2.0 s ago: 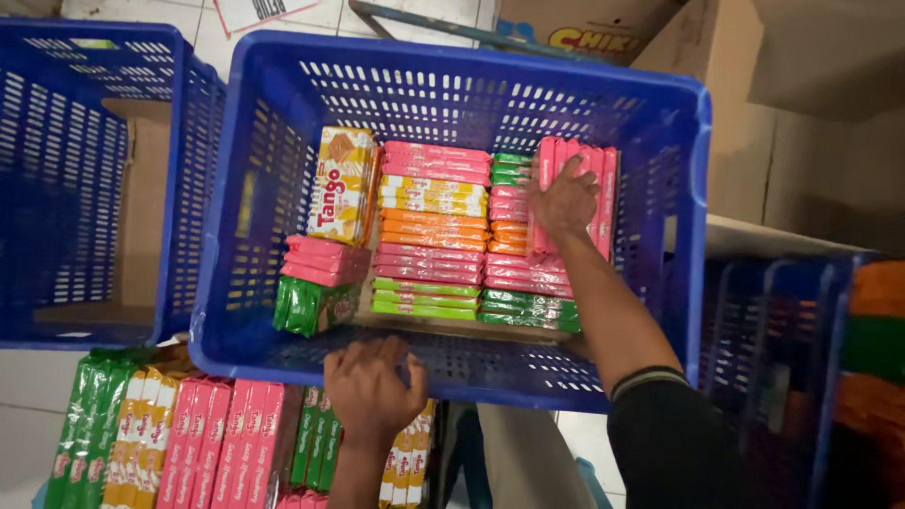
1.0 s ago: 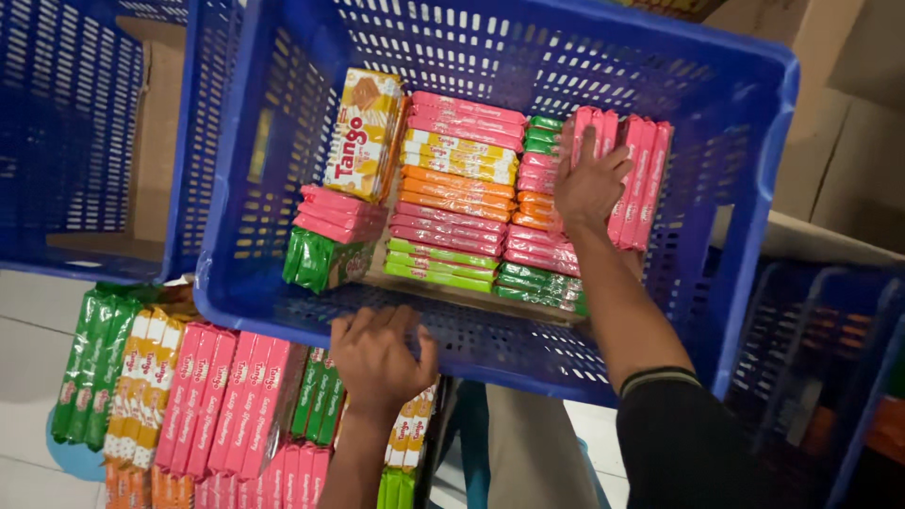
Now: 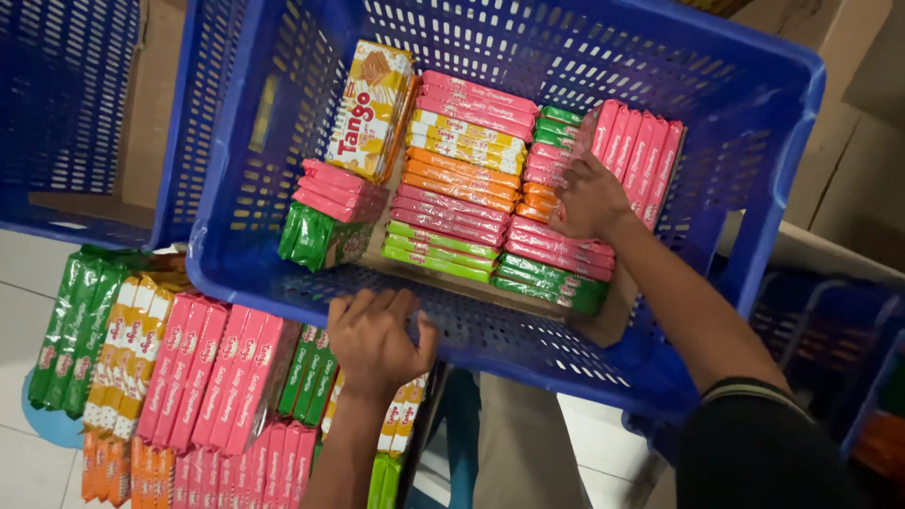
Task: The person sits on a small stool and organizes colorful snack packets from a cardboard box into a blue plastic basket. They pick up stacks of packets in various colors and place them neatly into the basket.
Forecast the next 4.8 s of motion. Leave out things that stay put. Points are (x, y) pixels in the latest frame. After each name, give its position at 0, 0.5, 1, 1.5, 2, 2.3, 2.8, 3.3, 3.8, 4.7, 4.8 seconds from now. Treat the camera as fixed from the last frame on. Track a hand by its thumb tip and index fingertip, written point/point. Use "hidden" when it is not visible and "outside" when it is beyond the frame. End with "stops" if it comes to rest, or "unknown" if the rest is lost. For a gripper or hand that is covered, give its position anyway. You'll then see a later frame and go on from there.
stack of pink wafer packets: (242, 379) (242, 379) (235, 366) (244, 388) (418, 365) (521, 234) (552, 145) (487, 155) (572, 143) stops
stack of pink wafer packets: (182, 370) (182, 370) (182, 370) (182, 370) (182, 370) (182, 370) (182, 370) (182, 370) (182, 370) (198, 346) (213, 336)
left hand: (427, 321)/(415, 317) (425, 317)/(413, 327) (295, 385)/(218, 373) (278, 423)/(245, 396) (279, 494)/(257, 461) (394, 338)/(385, 317) (415, 315)/(397, 305) (389, 340)/(370, 336) (438, 286)/(417, 296) (241, 365)/(177, 349) (255, 365)/(198, 339)
right hand: (539, 224)/(560, 193) (474, 275)/(476, 257) (473, 296)/(501, 266) (457, 381)/(464, 357) (437, 379)/(429, 356) (518, 236)/(561, 203) (522, 157)/(579, 152) (464, 157)/(482, 131) (528, 155)/(563, 106) (501, 282)/(510, 255) (497, 286)/(525, 288)

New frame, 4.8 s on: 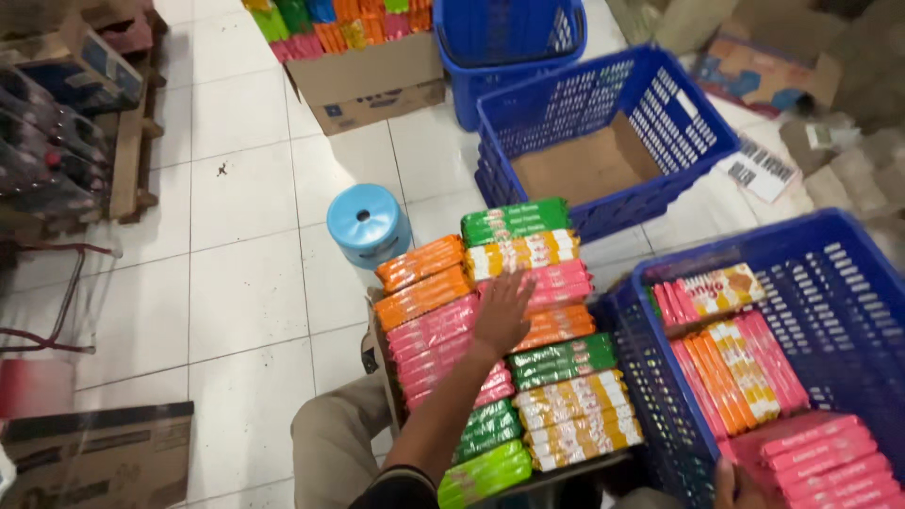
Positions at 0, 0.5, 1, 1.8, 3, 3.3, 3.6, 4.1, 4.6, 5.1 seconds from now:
stack of pink wafer packets: (543, 287) (550, 307) (671, 431) (821, 399) (801, 404) stops
stack of yellow-white Tango packets: (522, 254) (522, 254) (522, 254) (522, 254) (522, 254) (522, 254) (522, 254) (538, 261) (552, 343) (745, 407)
left hand: (531, 322)/(539, 280) (539, 340)/(538, 307) (605, 369)/(602, 338) (730, 402)/(716, 382) (725, 408)/(702, 392) (738, 402)/(743, 401) (569, 311)/(566, 277) (504, 288)/(530, 266) (537, 352)/(525, 328) (662, 356)/(664, 350)
right hand: (724, 461)/(734, 485) (723, 473)/(746, 463) (697, 466)/(687, 437) (801, 378)/(847, 397) (750, 388)/(730, 388) (679, 460)/(690, 428) (696, 460)/(707, 440) (701, 455)/(724, 444) (609, 412)/(613, 391) (769, 414)/(799, 397)

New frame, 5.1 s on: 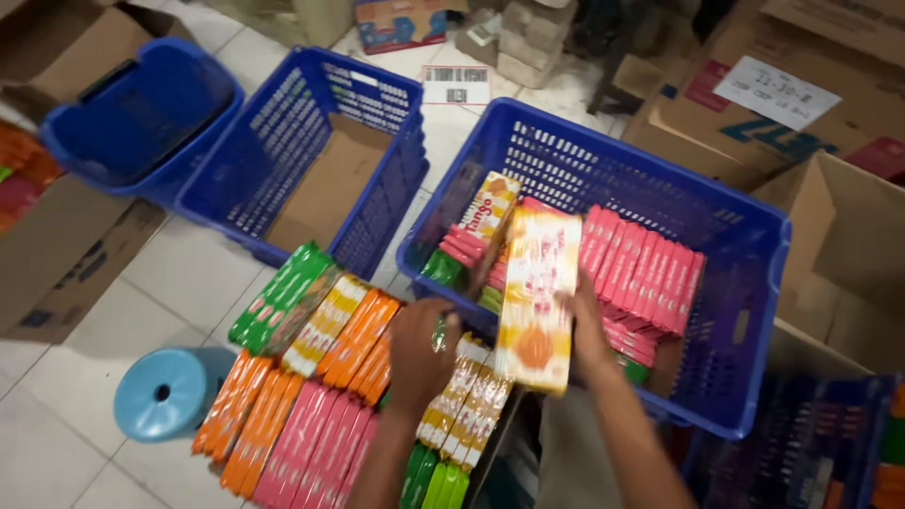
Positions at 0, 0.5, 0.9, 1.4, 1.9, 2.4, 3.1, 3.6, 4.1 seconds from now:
stack of yellow-white Tango packets: (539, 300) (558, 224) (532, 217) (572, 219) stops
stack of dark green Tango packets: (281, 297) (281, 297) (281, 297) (281, 297) (281, 297) (281, 297) (329, 296) (483, 330) (543, 206)
left hand: (456, 321)/(455, 314) (503, 299)/(495, 304) (489, 290)/(482, 299) (512, 283)/(502, 295) (515, 290)/(511, 290) (393, 305)/(371, 289) (344, 325)/(307, 300) (406, 342)/(392, 318) (500, 287)/(492, 294)
right hand: (549, 295)/(563, 260) (549, 212)/(581, 204) (515, 214)/(543, 196) (535, 229)/(540, 247) (528, 261)/(523, 259) (542, 298)/(563, 306) (549, 335)/(534, 314) (505, 348)/(492, 333) (526, 198)/(560, 187)

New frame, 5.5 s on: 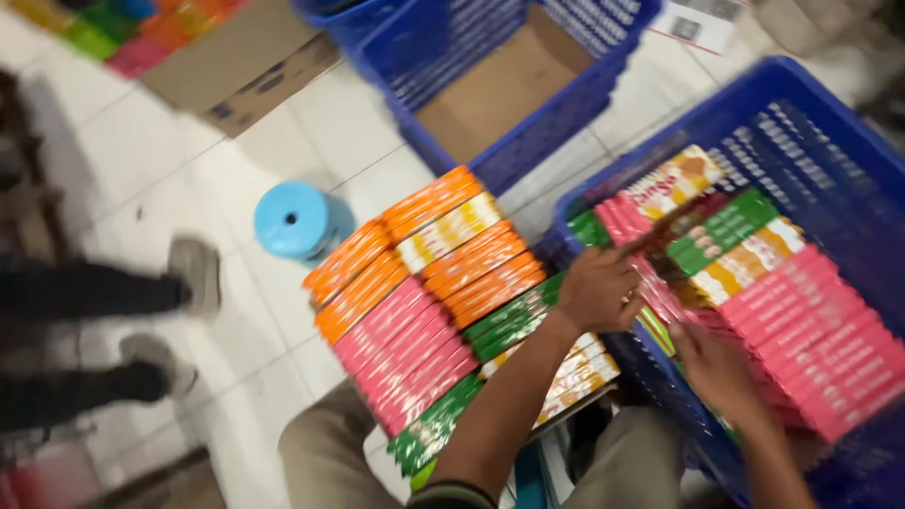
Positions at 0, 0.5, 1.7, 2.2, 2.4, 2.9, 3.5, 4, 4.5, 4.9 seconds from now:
stack of lime green Tango packets: (423, 475) (449, 480) (557, 438) (755, 211) (717, 177) (687, 171) stops
stack of dark green Tango packets: (433, 424) (433, 424) (433, 424) (433, 424) (433, 424) (433, 424) (433, 424) (450, 407) (453, 416) (440, 489)
left hand: (640, 295)/(630, 298) (492, 477)/(461, 416) (507, 429)/(494, 370) (649, 305)/(639, 298) (655, 297)/(644, 301) (656, 290)/(637, 295) (606, 338)/(604, 308) (465, 436)/(449, 393) (454, 438)/(451, 401) (451, 483)/(427, 429)
right hand: (678, 334)/(674, 349) (665, 381)/(697, 390) (564, 448)/(549, 413) (758, 212)/(761, 198) (729, 177)/(743, 191) (695, 176)/(711, 192) (682, 381)/(690, 370) (683, 376)/(719, 385) (685, 387)/(716, 369) (577, 449)/(578, 420)

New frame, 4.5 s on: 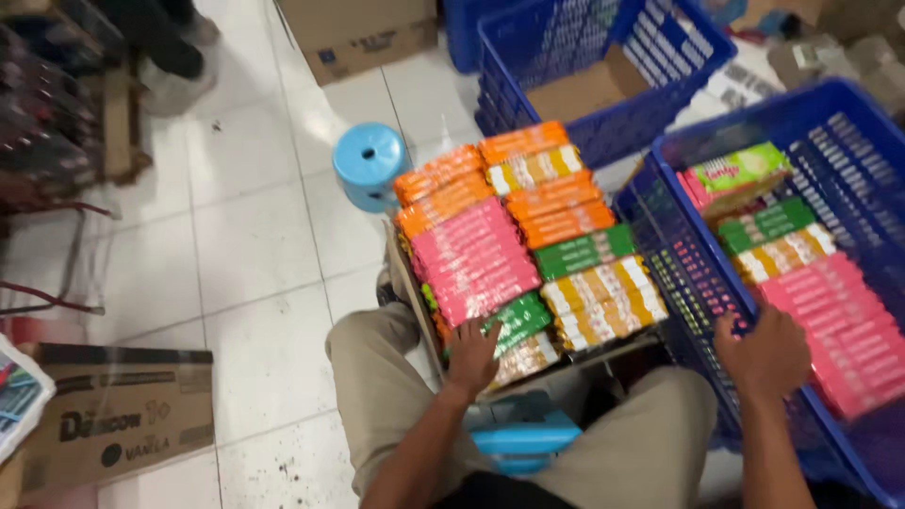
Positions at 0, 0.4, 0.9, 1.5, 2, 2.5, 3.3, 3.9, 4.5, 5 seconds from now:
stack of dark green Tango packets: (509, 324) (522, 338) (793, 324) (786, 352) (781, 362) (714, 297) (757, 321) (797, 359) stops
stack of yellow-white Tango packets: (611, 317) (611, 317) (611, 317) (611, 317) (611, 317) (611, 317) (611, 317) (611, 317) (632, 310) (651, 314)
left hand: (494, 361)/(501, 322) (518, 354)/(499, 310) (681, 268)/(671, 257) (737, 265)/(724, 267) (739, 255)/(716, 260) (669, 225)/(643, 235) (703, 228)/(677, 237) (619, 329)/(614, 302) (607, 334)/(615, 317) (646, 344)/(667, 301)
right hand: (734, 320)/(762, 309) (626, 367)/(626, 347) (781, 338)/(807, 313) (745, 363)/(772, 342) (763, 345)/(769, 342) (694, 285)/(693, 281) (724, 299)/(721, 267) (790, 304)/(802, 279) (698, 373)/(712, 357) (711, 379)/(695, 368)

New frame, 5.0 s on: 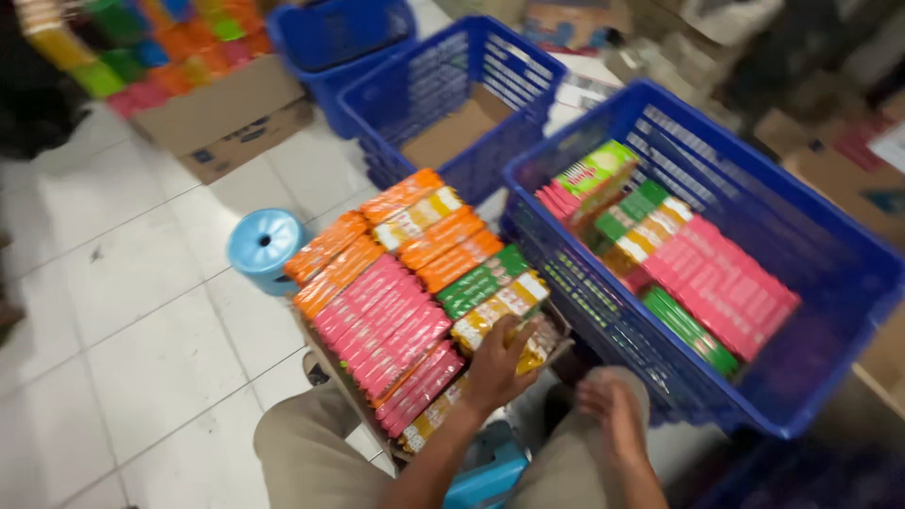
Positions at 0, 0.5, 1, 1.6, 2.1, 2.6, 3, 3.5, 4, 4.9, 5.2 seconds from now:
stack of yellow-white Tango packets: (529, 344) (602, 362) (692, 286) (656, 357) (655, 345) stops
stack of yellow-white Tango packets: (499, 310) (499, 310) hidden hidden hidden hidden (516, 301) (514, 313) (572, 329) (605, 245) (604, 255)
left hand: (537, 373)/(537, 327) (548, 410)/(540, 402) (599, 247)/(584, 251) (598, 241)/(582, 250) (600, 239)/(580, 250) (601, 239)/(601, 229) (501, 350)/(498, 313) (507, 360)/(499, 322) (506, 315)/(487, 284) (571, 248)/(562, 249) (572, 245)/(563, 247)
right hand: (612, 385)/(598, 377) (626, 382)/(604, 354) (660, 301)/(692, 269) (645, 365)/(651, 352) (649, 346)/(634, 318) (645, 318)/(644, 281) (683, 296)/(685, 280) (604, 387)/(604, 379) (605, 341)/(568, 330) (602, 269)/(615, 240) (605, 274)/(620, 262)

